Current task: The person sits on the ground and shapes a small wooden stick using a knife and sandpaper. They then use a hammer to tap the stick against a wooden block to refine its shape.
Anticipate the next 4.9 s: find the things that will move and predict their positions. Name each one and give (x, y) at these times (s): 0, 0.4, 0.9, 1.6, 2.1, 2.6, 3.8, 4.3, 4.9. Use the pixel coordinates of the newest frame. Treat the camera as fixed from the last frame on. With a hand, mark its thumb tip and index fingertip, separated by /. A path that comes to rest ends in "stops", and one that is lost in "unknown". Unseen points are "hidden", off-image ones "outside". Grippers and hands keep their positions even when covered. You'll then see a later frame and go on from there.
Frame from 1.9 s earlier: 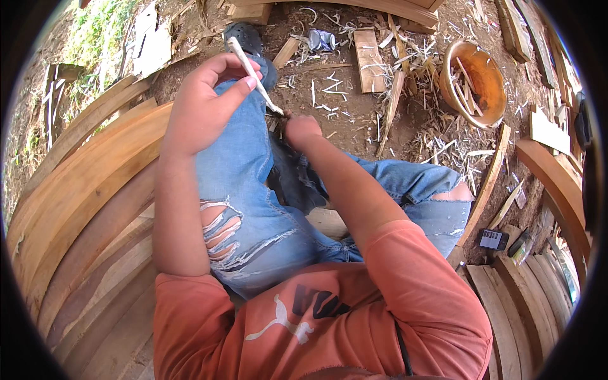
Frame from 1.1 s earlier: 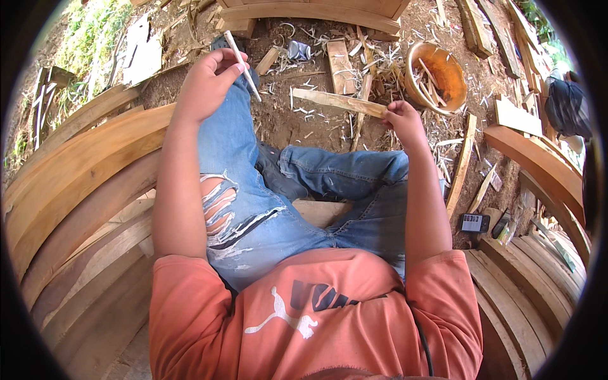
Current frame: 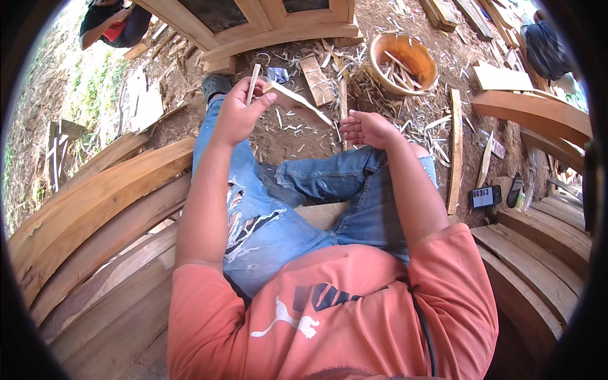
thin whittled wooden stick: (253, 85) (261, 89) (266, 111) (279, 110) (269, 83) (177, 61) (184, 85) (185, 89) (179, 92)
short flat wood slat: (302, 102) (281, 96) (287, 126) (290, 119) (234, 99) (217, 76) (210, 81) (208, 85) (208, 101)
left hand: (273, 97)/(266, 91) (272, 100)/(261, 95) (270, 122)/(263, 116) (283, 125)/(277, 115) (276, 97)/(268, 90) (190, 60)/(191, 66) (174, 59)/(177, 69) (175, 61)/(179, 69) (180, 77)/(186, 79)
right hand: (350, 114)/(343, 125) (345, 117)/(345, 122) (461, 180)/(462, 180) (447, 236)/(451, 239) (402, 154)/(416, 136) (438, 145)/(447, 133) (402, 163)/(416, 144) (402, 162)/(415, 144) (403, 156)/(417, 141)

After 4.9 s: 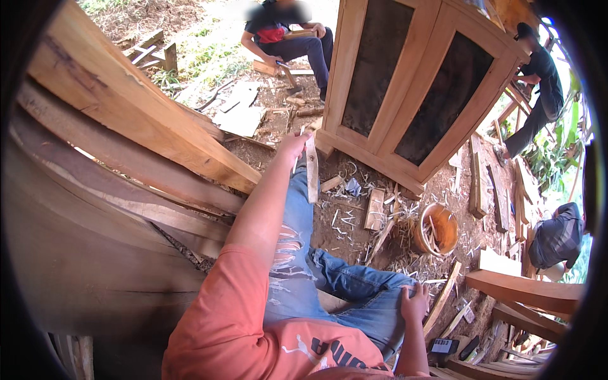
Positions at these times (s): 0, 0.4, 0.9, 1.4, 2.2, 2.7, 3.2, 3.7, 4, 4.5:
thin whittled wooden stick: (299, 141) (325, 136) (377, 213) (383, 228) (349, 229) hidden hidden hidden (373, 240) (331, 222)
short flat wood slat: (312, 166) (333, 167) hidden hidden hidden hidden hidden hidden hidden (357, 223)
wooden-handled hatchet: (288, 76) (288, 76) (288, 76) (288, 76) (288, 76) (288, 76) (298, 138) (306, 143) (332, 158) (439, 220)
left hand: (311, 133)/(311, 137) (343, 127)/(339, 133) (363, 219)/(363, 214) (375, 228)/(375, 227) (380, 217)/(392, 220) (383, 261)/(391, 261) (381, 269)/(390, 271) (377, 242)/(381, 245) (364, 241)/(364, 239) (340, 228)/(340, 216)
right hand: (406, 290)/(419, 284) (405, 291)/(417, 286) (418, 217)/(425, 209) (318, 134)/(325, 129) (318, 170)/(324, 168) (312, 184)/(313, 180) (303, 174)/(301, 171) (312, 185)/(310, 181) (338, 168)/(338, 162) (433, 217)/(438, 211)

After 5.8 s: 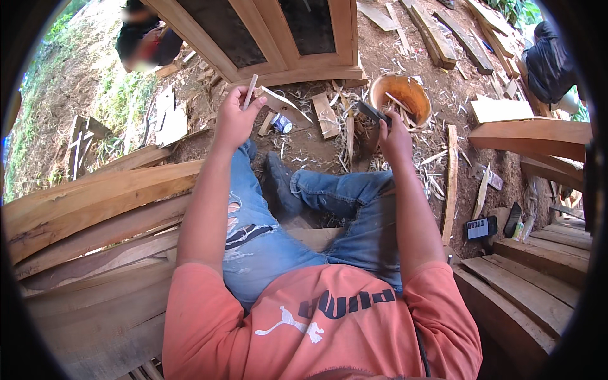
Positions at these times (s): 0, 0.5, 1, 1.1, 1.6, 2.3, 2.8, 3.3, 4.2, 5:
thin whittled wooden stick: (250, 92) (295, 96) (301, 104) (299, 103) (310, 104) (311, 105) (309, 103) (308, 103) (297, 134) (298, 117)
short flat wood slat: (285, 106) (319, 107) (320, 110) (321, 108) (321, 109) (321, 109) (319, 108) (318, 108) (315, 114) (328, 108)
wooden-handled hatchet: (376, 123) (384, 131) (365, 96) (359, 98) (314, 108) (308, 113) (304, 112) (307, 114) (314, 122) (339, 122)
left hand: (264, 98)/(257, 95) (307, 100)/(300, 97) (313, 107)/(305, 104) (313, 105)/(307, 103) (324, 109)/(317, 105) (322, 109)/(318, 105) (320, 106)/(315, 105) (315, 106)/(315, 105) (286, 126)/(293, 123) (296, 115)/(299, 100)
right hand: (381, 122)/(388, 114) (377, 145)/(382, 138) (368, 123)/(372, 124) (368, 126)/(374, 127) (348, 134)/(358, 125) (345, 137)/(354, 130) (342, 133)/(352, 128) (342, 136)/(354, 135) (338, 144)/(350, 145) (343, 142)/(354, 143)

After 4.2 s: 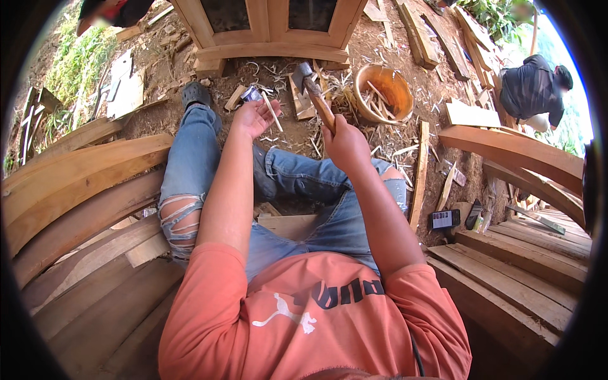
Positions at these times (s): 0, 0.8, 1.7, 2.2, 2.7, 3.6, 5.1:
thin whittled wooden stick: (272, 111) (293, 94) (314, 158) (332, 156) (343, 154) (407, 245) hidden
short flat wood slat: (305, 93) (320, 89) hidden hidden (325, 102) hidden (329, 108)
wooden-handled hatchet: (320, 103) (330, 104) (336, 115) (321, 124) (328, 124) (331, 145) (342, 148)
left hand: (262, 102)/(268, 99) (292, 91)/(296, 75) (320, 141)/(320, 138) (338, 142)/(342, 142) (348, 143)/(349, 143) (336, 144)/(340, 133) (348, 156)/(342, 146)
right hand: (326, 128)/(337, 130) (331, 127)/(341, 129) (332, 145)/(338, 140) (333, 155)/(337, 146) (343, 158)/(346, 150) (406, 256)/(406, 256) (413, 212)/(417, 211)

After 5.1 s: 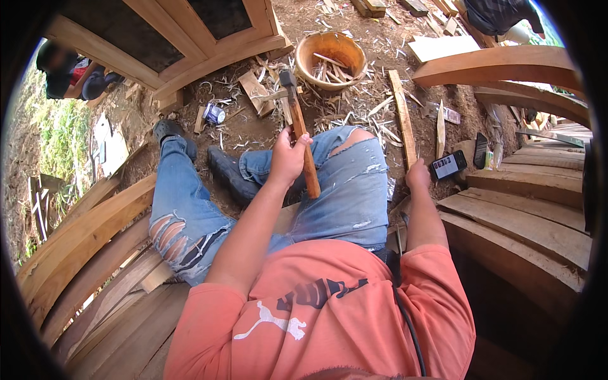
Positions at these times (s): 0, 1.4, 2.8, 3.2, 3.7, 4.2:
short flat wood slat: (271, 96) hidden (244, 102) (241, 105) (245, 103) (246, 101)
wooden-handled hatchet: (299, 128) (252, 117) (267, 95) (263, 95) (267, 94) (270, 94)
long wooden batten: (404, 119) (414, 97) (298, 62) (311, 44) outside (314, 25)
left hand: (306, 134)/(301, 127) (254, 114)/(253, 108) (269, 100)/(267, 94) (265, 100)/(264, 94) (270, 99)/(268, 92) (271, 99)/(269, 93)
right hand: (413, 168)/(418, 165) (402, 156)/(406, 161) (351, 148)/(355, 153) (359, 136)/(361, 143) (351, 125)/(352, 129) (357, 130)/(360, 134)

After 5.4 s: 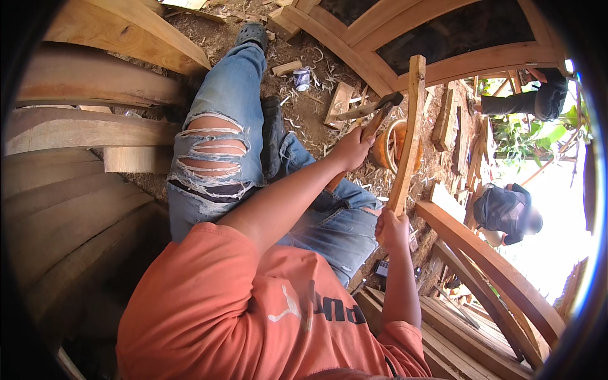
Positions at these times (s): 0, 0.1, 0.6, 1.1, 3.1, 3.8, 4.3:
long wooden batten: (412, 138) (441, 127) (474, 142) (419, 140) (392, 139) (456, 134) (386, 145)
left hand: (371, 136)/(365, 130) (371, 135)/(364, 132) (370, 135)/(361, 141) (369, 136)/(359, 139) (359, 149)/(355, 142) stops
right hand: (388, 208)/(386, 212) (397, 205)/(395, 209) (390, 211)/(388, 211) (388, 211)/(386, 213) (372, 216)/(370, 220) (379, 210)/(375, 210) (368, 220)/(367, 226)

